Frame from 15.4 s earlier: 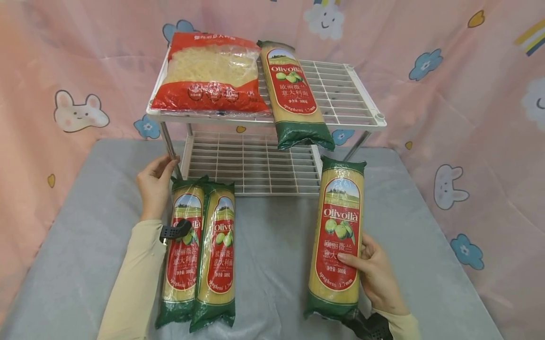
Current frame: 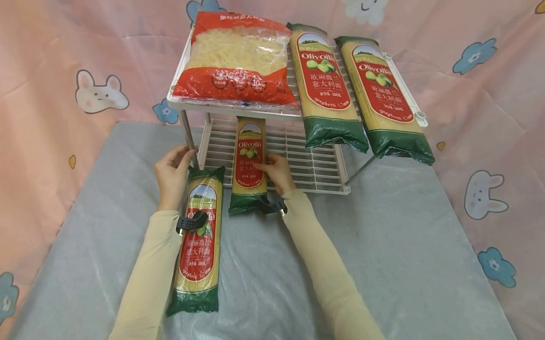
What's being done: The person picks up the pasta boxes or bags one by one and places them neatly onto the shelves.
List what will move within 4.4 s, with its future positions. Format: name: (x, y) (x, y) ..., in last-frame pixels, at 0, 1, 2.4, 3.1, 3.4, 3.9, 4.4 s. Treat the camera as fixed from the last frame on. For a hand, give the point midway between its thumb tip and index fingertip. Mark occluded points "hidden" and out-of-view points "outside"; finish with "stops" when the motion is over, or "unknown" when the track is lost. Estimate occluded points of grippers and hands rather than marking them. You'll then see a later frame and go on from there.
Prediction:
green and yellow spaghetti pack: (198, 241) (198, 241) (198, 241) (197, 242) (196, 241) (201, 241) (215, 242)
right hand: (265, 161) (275, 185) (239, 233) (219, 243) (217, 241) (219, 241) (230, 240)

